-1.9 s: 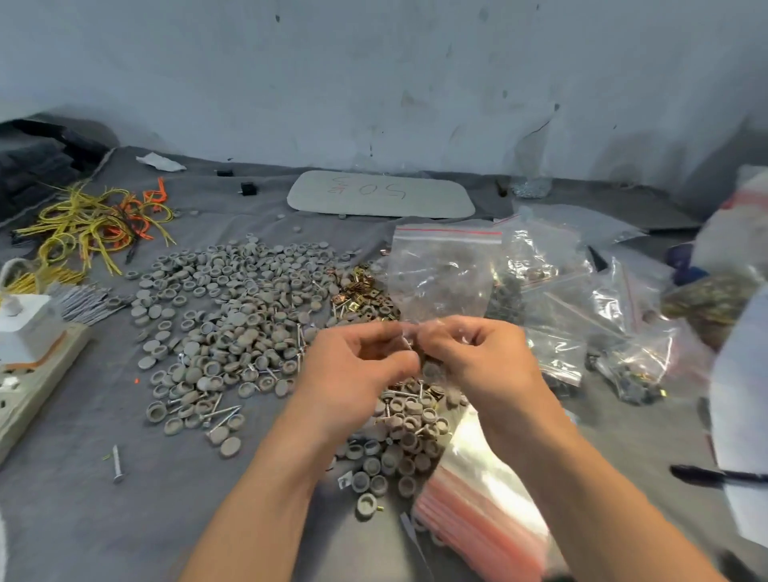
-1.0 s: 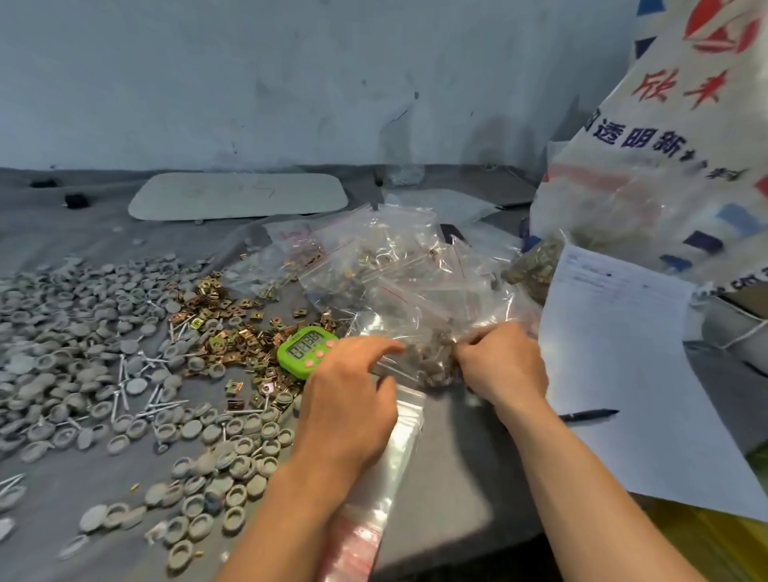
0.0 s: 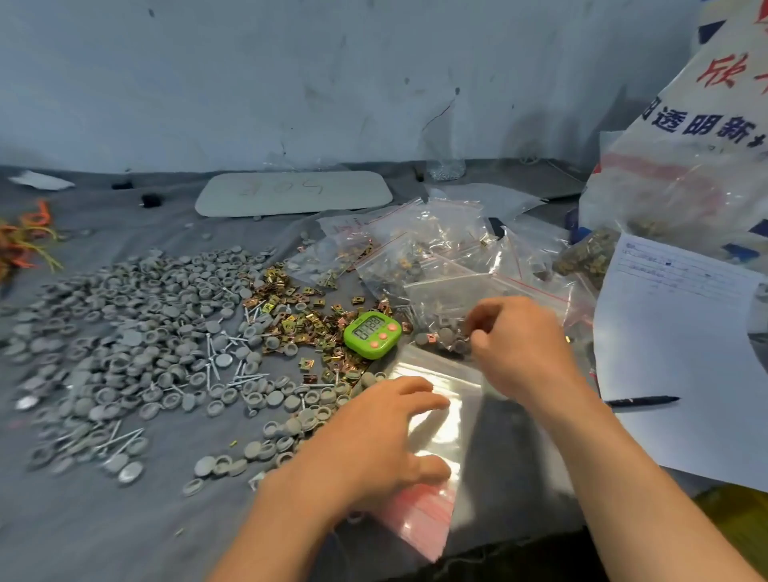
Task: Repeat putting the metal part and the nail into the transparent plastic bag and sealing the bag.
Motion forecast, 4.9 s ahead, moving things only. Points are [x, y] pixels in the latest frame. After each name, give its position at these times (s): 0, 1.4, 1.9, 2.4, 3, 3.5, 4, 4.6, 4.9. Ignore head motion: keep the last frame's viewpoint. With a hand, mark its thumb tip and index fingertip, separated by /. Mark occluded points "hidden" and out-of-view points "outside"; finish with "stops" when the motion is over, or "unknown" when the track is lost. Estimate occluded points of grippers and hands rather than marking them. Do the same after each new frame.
transparent zip bag with red strip: [440, 438] [440, 438] [370, 320] [269, 425] [128, 354] [179, 433] [178, 335] [163, 343] [114, 366]
left hand: [452, 469]/[453, 392] [415, 382]/[402, 349] [351, 331]/[315, 298] [222, 432]/[240, 440] [129, 406]/[130, 389] [109, 428]/[65, 431] [129, 383]/[115, 383] [190, 395]/[184, 395] [186, 398]/[158, 403]
right hand: [480, 339]/[457, 328] [458, 382]/[444, 396] [411, 308]/[394, 315] [237, 374]/[261, 387] [105, 381]/[128, 425] [114, 381]/[144, 427] [151, 389]/[139, 415] [166, 359]/[147, 378] [154, 387]/[110, 389]

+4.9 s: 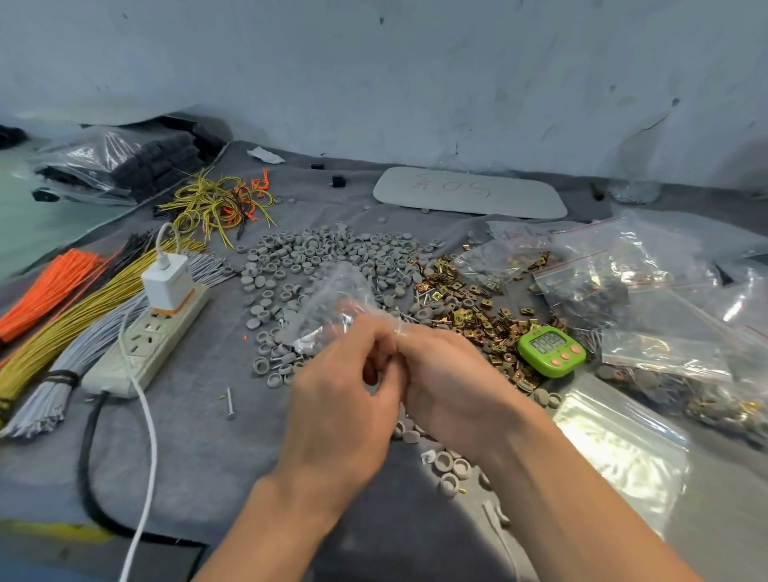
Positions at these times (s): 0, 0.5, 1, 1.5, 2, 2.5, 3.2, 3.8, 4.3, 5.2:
transparent zip bag with red strip: [332, 312] [310, 300] [261, 322] [294, 347] [307, 354] [330, 341] [371, 359] [287, 302] [290, 304] [294, 337]
left hand: [396, 357]/[388, 354] [348, 375]/[379, 299] [308, 354]/[298, 293] [311, 409]/[299, 278] [299, 385]/[323, 288] [342, 381]/[345, 268] [398, 405]/[389, 326] [325, 339]/[311, 301] [316, 343]/[316, 299] [311, 305]/[320, 298]
right hand: [372, 339]/[347, 330] [364, 354]/[344, 351] [371, 322]/[354, 317] [366, 367]/[354, 365] [372, 360]/[351, 363] [330, 360]/[325, 354] [354, 356]/[356, 345] [382, 404]/[363, 403] [394, 363]/[387, 366] [369, 421]/[353, 412]

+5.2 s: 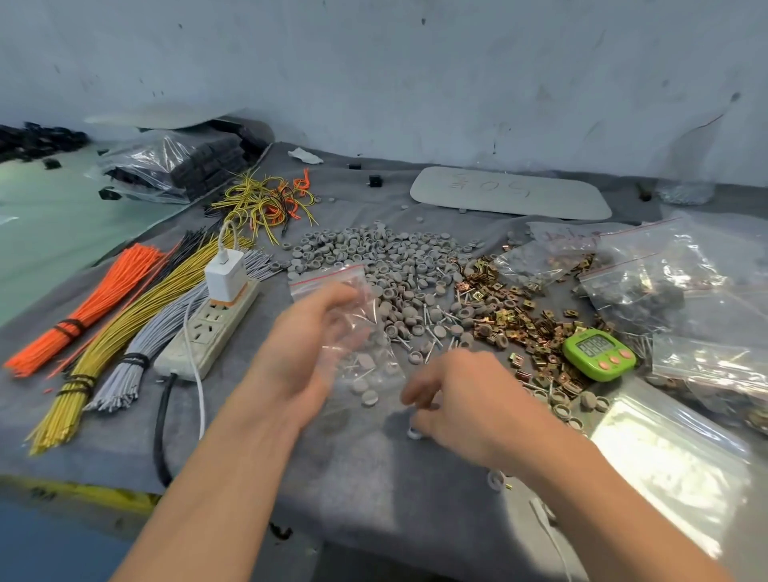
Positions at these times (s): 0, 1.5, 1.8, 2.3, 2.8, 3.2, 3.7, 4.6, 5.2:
transparent zip bag with red strip: [348, 330] [353, 310] [372, 322] [410, 341] [376, 315] [396, 327] [418, 358] [405, 348] [397, 339]
left hand: [366, 300]/[373, 294] [362, 334]/[351, 273] [374, 347]/[372, 289] [422, 365]/[424, 284] [387, 341]/[375, 265] [397, 355]/[396, 272] [421, 385]/[418, 303] [414, 373]/[423, 333] [407, 367]/[418, 313]
right hand: [417, 413]/[400, 404] [447, 413]/[437, 408] [448, 406]/[444, 410] [427, 337]/[410, 322] [458, 411]/[463, 408] [445, 409]/[453, 412] [439, 350]/[442, 346] [453, 396]/[457, 401] [447, 310]/[431, 315]

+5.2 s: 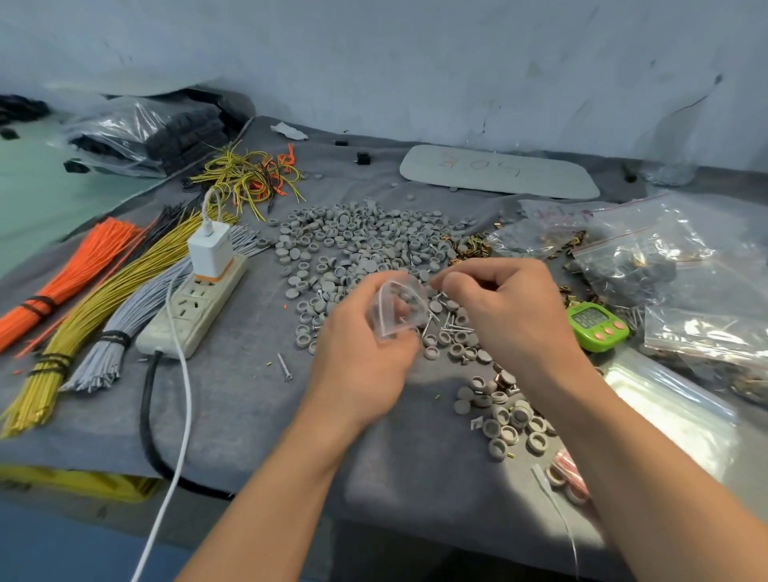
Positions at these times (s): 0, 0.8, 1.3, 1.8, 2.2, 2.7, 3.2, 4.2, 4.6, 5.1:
transparent zip bag with red strip: [397, 310] [360, 299] [373, 303] [396, 310] [404, 316] [404, 318] [387, 303] [398, 314] stops
left hand: [408, 338]/[418, 282] [361, 318]/[356, 256] [372, 330]/[366, 260] [404, 339]/[391, 253] [411, 347]/[414, 270] [426, 353]/[431, 289] [402, 337]/[390, 260] [414, 342]/[402, 254] [407, 334]/[393, 251] [404, 335]/[398, 249]
right hand: [448, 279]/[432, 284] [418, 313]/[420, 314] [427, 335]/[428, 337] [433, 352]/[424, 350] [444, 302]/[457, 294] [407, 308]/[405, 310] [471, 333]/[448, 325] [424, 311]/[418, 308] [471, 292]/[464, 300] [476, 326]/[474, 329]

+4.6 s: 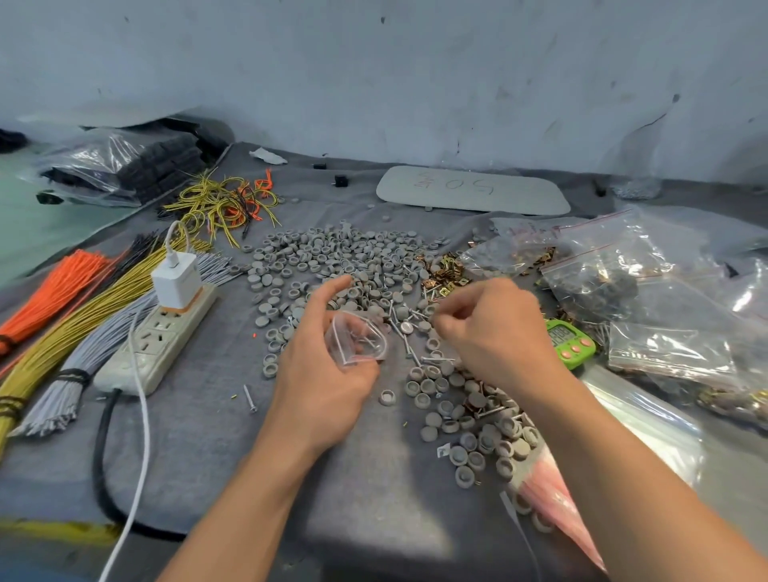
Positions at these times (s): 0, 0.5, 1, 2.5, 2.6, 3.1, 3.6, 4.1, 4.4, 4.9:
transparent zip bag with red strip: [356, 338] [359, 341] [361, 347] [354, 340] [354, 339] [351, 340] [344, 344] [317, 331] [295, 327] [322, 336]
left hand: [372, 362]/[355, 279] [370, 363]/[359, 277] [392, 366]/[374, 283] [372, 362]/[350, 279] [367, 363]/[347, 279] [364, 362]/[342, 276] [381, 360]/[339, 277] [340, 349]/[296, 269] [322, 344]/[267, 264] [364, 344]/[300, 261]
right hand: [436, 316]/[429, 325] [444, 349]/[442, 352] [379, 347]/[360, 347] [375, 329]/[371, 342] [408, 310]/[398, 318] [409, 335]/[409, 341] [355, 338]/[349, 344] [386, 322]/[412, 338] [402, 327]/[407, 338] [345, 337]/[350, 349]

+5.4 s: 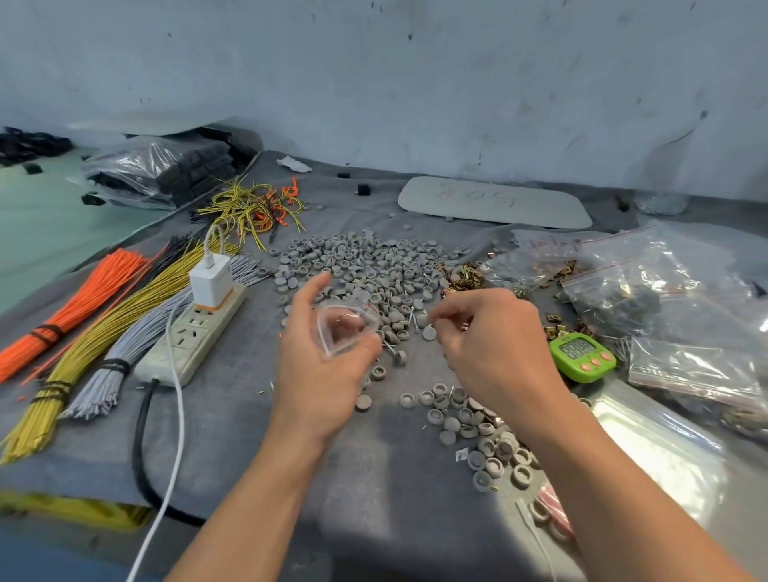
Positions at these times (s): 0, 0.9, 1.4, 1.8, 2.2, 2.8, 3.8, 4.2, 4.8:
transparent zip bag with red strip: [344, 329] [362, 350] [317, 301] [418, 342] [424, 334] [447, 344] [438, 330] [429, 331] [448, 339]
small brass metal clips: hidden hidden hidden hidden hidden hidden hidden [495, 356] [477, 340]
left hand: [376, 338]/[335, 272] [377, 314]/[392, 304] [376, 317]/[347, 272] [436, 387]/[412, 297] [460, 382]/[422, 291] [473, 382]/[445, 303] [456, 365]/[434, 294] [451, 371]/[428, 294] [466, 378]/[450, 298]
right hand: [441, 315]/[424, 318] [393, 345]/[383, 364] [449, 336]/[432, 335] [530, 355]/[502, 312] [508, 366]/[486, 358] [514, 372]/[497, 366] [525, 362]/[503, 361] [504, 354]/[477, 345] [473, 331]/[479, 326]

